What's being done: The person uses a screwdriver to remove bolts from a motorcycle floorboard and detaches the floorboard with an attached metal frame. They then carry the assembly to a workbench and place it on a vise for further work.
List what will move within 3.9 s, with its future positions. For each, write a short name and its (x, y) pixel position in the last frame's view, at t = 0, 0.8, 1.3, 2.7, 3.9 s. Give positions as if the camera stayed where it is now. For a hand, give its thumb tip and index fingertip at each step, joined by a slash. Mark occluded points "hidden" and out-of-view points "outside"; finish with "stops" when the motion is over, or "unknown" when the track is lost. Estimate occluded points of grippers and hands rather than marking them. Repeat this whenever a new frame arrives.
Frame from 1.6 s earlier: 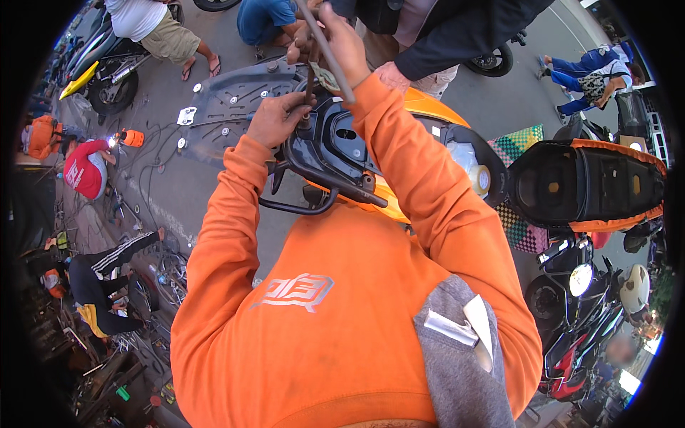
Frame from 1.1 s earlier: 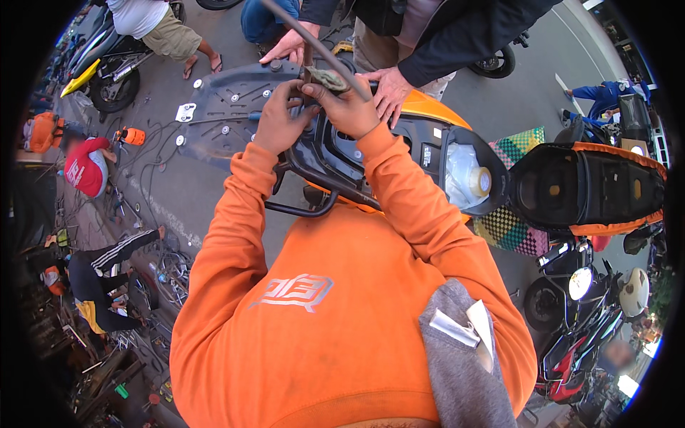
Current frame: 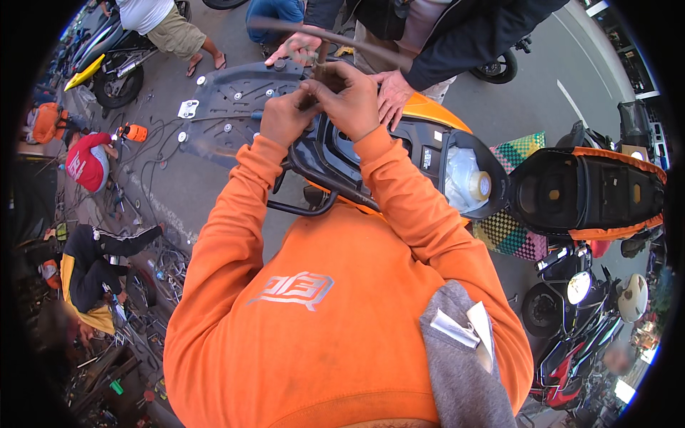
metal T-handle socket wrench: (320, 64) (315, 64) (306, 71) (326, 63) (347, 69)
right hand: (314, 82)/(316, 68) (314, 82)/(317, 67) (301, 96)/(302, 74) (310, 79)/(327, 69) (309, 82)/(316, 66)

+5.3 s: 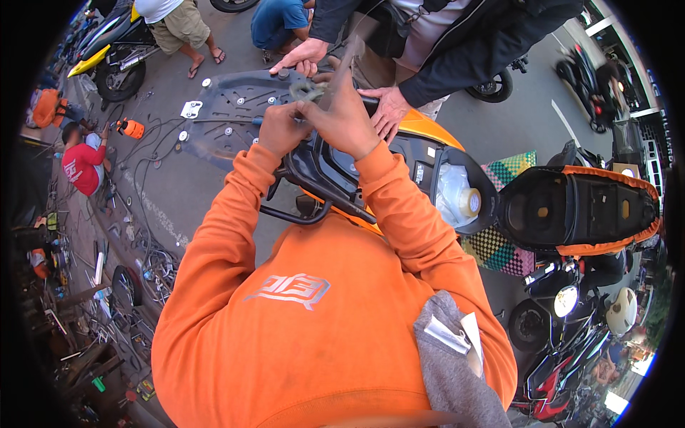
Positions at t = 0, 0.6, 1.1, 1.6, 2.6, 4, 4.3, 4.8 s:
metal T-handle socket wrench: (330, 86) (318, 80) (320, 78) (349, 90) (539, 254) hidden hidden (425, 291)
left hand: (310, 120)/(312, 108) (311, 114)/(310, 105) (310, 115)/(310, 104) (305, 137)/(306, 119) (395, 172)/(404, 153) (291, 191)/(280, 184) (292, 219)/(286, 226) (279, 181)/(272, 178)
right hand: (303, 103)/(325, 66) (291, 115)/(314, 72) (291, 112)/(316, 70) (311, 85)/(319, 84) (517, 234)/(515, 235) (433, 286)/(430, 299) (436, 277)/(432, 290) (413, 289)/(410, 301)

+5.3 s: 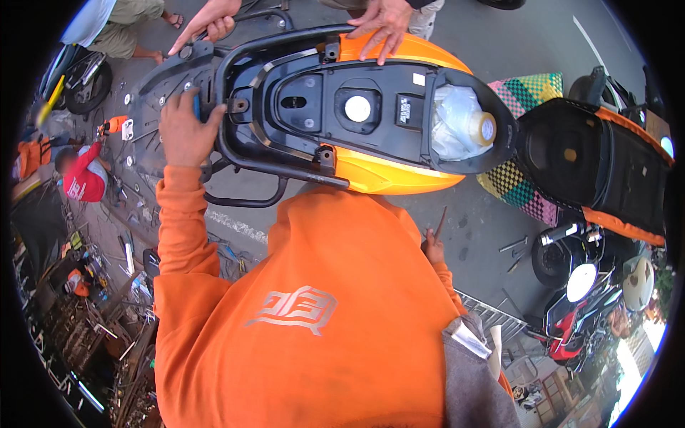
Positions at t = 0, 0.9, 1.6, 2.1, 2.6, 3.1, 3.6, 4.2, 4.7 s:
metal T-handle socket wrench: (438, 232) (445, 245) (430, 242) (435, 233) (424, 250) (404, 249) (397, 250) (410, 237) (408, 228)
black tubular frame with perforated plate: (218, 105) (218, 105) (218, 105) (218, 105) (221, 94) (216, 88) (193, 103) (178, 149) (166, 182)
blue-handled T hex driver: (196, 105) (196, 105) (196, 105) (196, 105) (195, 111) (194, 117) (181, 134) (147, 187) (147, 230)
left hand: (216, 106)/(196, 88) (246, 148)/(245, 136) (241, 163)/(233, 133) (232, 128)/(227, 99) (279, 43)/(256, 33) (278, 33)/(252, 34) (228, 30)/(222, 42) (186, 57)/(186, 73) (166, 114)/(166, 118)
right hand: (427, 228)/(424, 244) (434, 243)/(432, 263) (423, 237)/(416, 249) (431, 229)/(419, 241) (414, 248)/(404, 253) (393, 247)/(384, 251) (387, 245)/(380, 248) (396, 243)/(392, 246) (401, 231)/(397, 234)

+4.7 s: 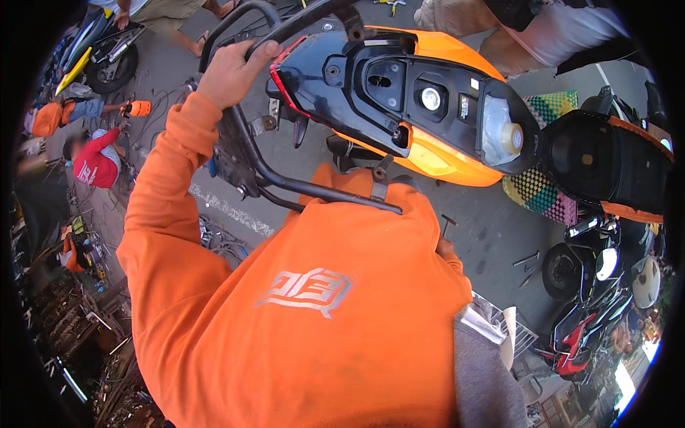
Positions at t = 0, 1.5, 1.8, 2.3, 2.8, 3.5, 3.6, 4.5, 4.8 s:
metal T-handle socket wrench: (445, 228) (400, 251) (364, 215) (315, 264) (315, 264) hidden hidden hidden hidden
black tubular frame with perforated plate: (236, 128) (239, 274) (225, 282) (220, 287) (215, 316) (207, 309) (200, 304) (104, 251) (92, 236)
blue-handled T hex driver: (212, 167) hidden hidden (243, 280) hidden hidden hidden hidden hidden
left hand: (277, 45)/(254, 60) (234, 214)/(232, 229) (212, 225)/(214, 240) (206, 228)/(207, 238) (168, 292)/(183, 290) (162, 292)/(176, 296) (159, 289)/(173, 295) (86, 295)/(92, 284) (85, 277)/(89, 266)
right hand: (438, 230)/(434, 234) (402, 257)/(399, 260) (365, 228)/(370, 223) (279, 313)/(281, 302) (372, 225)/(370, 225) (277, 209)/(282, 205) (223, 228)/(230, 225) (124, 220)/(131, 219) (105, 208)/(109, 206)

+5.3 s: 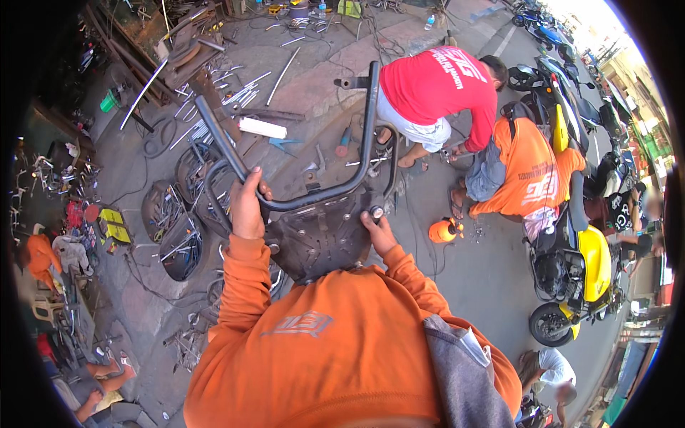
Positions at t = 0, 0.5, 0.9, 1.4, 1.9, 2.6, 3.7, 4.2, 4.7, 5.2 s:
black tubular frame with perforated plate: (314, 200) (326, 101) (320, 68) (301, 44) (278, 2) outside (215, 11) (222, 18) (232, 12) (232, 8)
steel vise handle bar: hidden hidden hidden hidden hidden hidden (224, 39) (224, 39) (227, 38) (218, 13)
left hand: (253, 171)/(256, 178) (259, 77)/(278, 85) (268, 41)/(282, 50) (269, 23)/(276, 28) outside outside (187, 17)/(190, 24) (198, 23)/(197, 25) (210, 19)/(208, 20) (211, 15)/(209, 15)
right hand: (362, 213)/(362, 212) (355, 111)/(354, 106) (345, 79)/(345, 80) (327, 56)/(332, 66) (302, 12)/(306, 13) outside (239, 2)/(238, 4) (226, 3)/(226, 5) (222, 26)/(224, 30) (218, 4)/(219, 6)

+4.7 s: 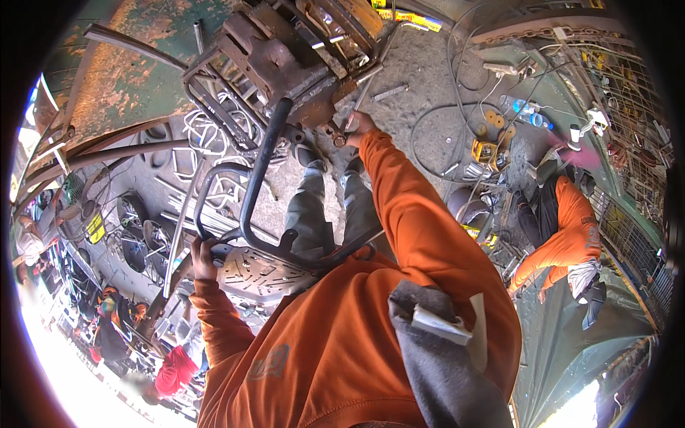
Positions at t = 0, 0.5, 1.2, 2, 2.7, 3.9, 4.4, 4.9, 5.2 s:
black tubular frame with perforated plate: (278, 255) (282, 260) (276, 275) (278, 275) (273, 258) (243, 230) (232, 230) (231, 231) (237, 231)
steel vise handle bar: (358, 105) (350, 119) (377, 116) (365, 77) (365, 77) (338, 146) (309, 174) (332, 176) (349, 166)
left hand: (214, 249)/(212, 240) (218, 254)/(215, 246) (213, 271)/(215, 266) (221, 278)/(217, 274) (215, 254)/(212, 246) (184, 204)/(182, 192) (177, 202)/(175, 188) (174, 199)/(175, 192) (180, 204)/(181, 194)
right hand: (354, 110)/(348, 118) (330, 162)/(331, 159) (388, 115)/(371, 128) (309, 125)/(344, 85) (314, 132)/(339, 97) (334, 156)/(340, 130) (307, 188)/(295, 182) (341, 165)/(327, 164) (355, 149)/(338, 148)

